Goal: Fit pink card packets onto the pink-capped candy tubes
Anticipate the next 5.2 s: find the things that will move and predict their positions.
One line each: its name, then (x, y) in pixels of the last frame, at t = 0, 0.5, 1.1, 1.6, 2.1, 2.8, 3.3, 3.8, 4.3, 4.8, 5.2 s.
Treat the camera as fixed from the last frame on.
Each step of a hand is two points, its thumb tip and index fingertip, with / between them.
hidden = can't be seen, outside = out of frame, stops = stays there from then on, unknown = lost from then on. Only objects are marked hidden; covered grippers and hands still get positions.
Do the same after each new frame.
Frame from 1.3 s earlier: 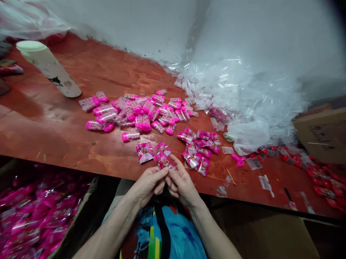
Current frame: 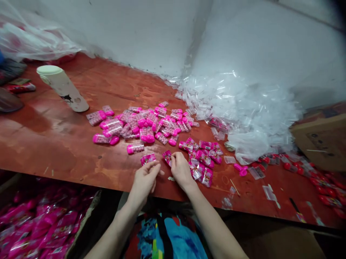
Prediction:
pink printed card packet: (168, 158) (174, 158) (172, 149) (165, 144) (160, 144) (162, 151) (160, 154) (163, 157) (164, 158) (163, 161) (163, 163)
pink-capped candy tube: (174, 140) (174, 140) (174, 140) (174, 140) (174, 142) (168, 168) (169, 168) (169, 167) (169, 168) (168, 171) (165, 171)
left hand: (162, 164)/(161, 163) (175, 157)/(171, 156) (175, 152)/(167, 162) (164, 145)/(160, 155) (158, 147)/(154, 153) (158, 154)/(159, 164) (165, 159)/(162, 164) (169, 163)/(168, 174) (170, 164)/(167, 175) (166, 163)/(163, 165) (157, 158)/(159, 167)
right hand: (174, 157)/(171, 158) (176, 157)/(176, 152) (175, 153)/(172, 159) (170, 144)/(169, 152) (175, 140)/(174, 139) (168, 164)/(170, 166) (166, 170)/(168, 168) (168, 170)/(169, 162) (168, 174)/(170, 162) (168, 177)/(167, 166) (169, 179)/(167, 168)

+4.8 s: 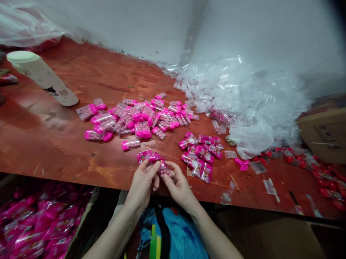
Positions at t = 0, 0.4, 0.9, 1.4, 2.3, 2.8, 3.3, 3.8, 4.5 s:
pink printed card packet: (157, 160) (157, 163) (164, 166) (202, 152) hidden hidden hidden hidden hidden
pink-capped candy tube: (165, 169) (161, 170) (166, 169) (203, 155) hidden hidden hidden hidden hidden
pink printed card packet: (144, 157) (144, 157) (144, 157) (144, 157) (147, 160) (156, 157) (158, 157) (158, 159) (154, 162)
left hand: (161, 162)/(159, 163) (151, 157)/(154, 166) (168, 169)/(168, 183) (152, 165)/(153, 178) (148, 158)/(147, 161) (158, 159)/(150, 170) (148, 160)/(144, 156) (159, 161)/(159, 157) (159, 161)/(157, 170)
right hand: (164, 176)/(163, 164) (165, 179)/(164, 167) (167, 173)/(168, 161) (194, 162)/(201, 150) (158, 157)/(157, 162) (161, 159)/(161, 162) (162, 159)/(162, 167) (161, 161)/(158, 159) (161, 162)/(160, 165)

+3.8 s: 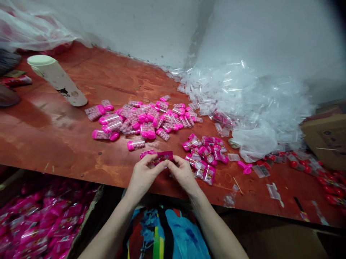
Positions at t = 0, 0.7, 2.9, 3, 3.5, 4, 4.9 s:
pink printed card packet: (164, 158) (161, 160) (162, 161) (162, 161) (161, 163) (159, 163) (156, 166)
left hand: (164, 160)/(163, 157) (164, 161)/(161, 170) (162, 160)/(160, 170) (162, 160)/(159, 172) (161, 160)/(158, 172) (160, 161)/(157, 173) (157, 161)/(154, 173)
right hand: (165, 161)/(162, 159) (165, 162)/(164, 165) (176, 151)/(173, 154) (179, 147)/(176, 147) (173, 146)/(172, 141) (177, 142)/(176, 139) (161, 135)/(163, 130)

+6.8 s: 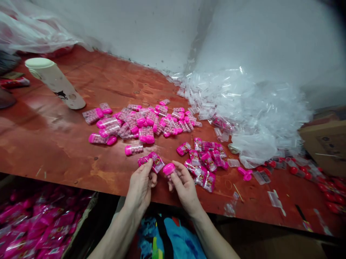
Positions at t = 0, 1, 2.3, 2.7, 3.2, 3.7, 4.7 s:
left hand: (155, 159)/(156, 169) (157, 163)/(158, 172) (157, 165)/(159, 176) stops

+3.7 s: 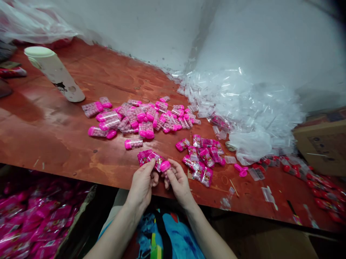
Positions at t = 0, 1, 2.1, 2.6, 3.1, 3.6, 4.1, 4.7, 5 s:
pink printed card packet: (156, 160) (157, 161) (158, 161) (156, 164) (161, 161) (164, 159) (168, 155) (167, 157) (165, 159)
pink-capped candy tube: (167, 169) (167, 169) (166, 173) (166, 183) (165, 184) (170, 179) (176, 175) (172, 181) (171, 179)
left hand: (156, 159)/(158, 170) (157, 160)/(158, 170) (158, 160)/(160, 168) (152, 157)/(155, 169) (156, 158)/(158, 170) (161, 155)/(161, 168) (165, 151)/(166, 159) (165, 154)/(166, 164) (165, 157)/(165, 162)
right hand: (168, 170)/(167, 161) (169, 171)/(168, 162) (167, 175)/(166, 164) (165, 185)/(163, 172) (166, 185)/(164, 168) (171, 180)/(167, 167) (178, 176)/(173, 162) (173, 183)/(171, 163) (172, 182)/(168, 164)

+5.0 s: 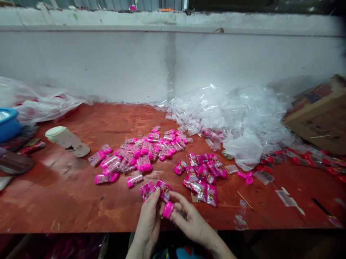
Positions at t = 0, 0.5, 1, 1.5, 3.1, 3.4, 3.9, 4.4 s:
pink printed card packet: (163, 191) (163, 194) (164, 193) (169, 197) (180, 202) (204, 201) hidden hidden
pink-capped candy tube: (171, 211) (171, 215) (179, 207) (179, 210) (181, 204) (204, 201) (213, 195) (221, 186)
bunch of sleeved pink candy tubes: (201, 175) (201, 175) (201, 175) (201, 175) (201, 175) (201, 175) (205, 170) (208, 169)
left hand: (162, 189)/(164, 194) (159, 189)/(162, 201) (159, 190)/(162, 201) (165, 193)/(167, 206) (190, 207)/(187, 201) (209, 216)/(211, 203) (190, 181)/(202, 164) (188, 173)/(188, 166)
right hand: (171, 214)/(167, 196) (172, 219)/(169, 196) (179, 210)/(175, 196) (179, 212)/(178, 195) (191, 199)/(184, 191) (200, 201)/(198, 192) (208, 198)/(208, 180) (219, 189)/(214, 173)

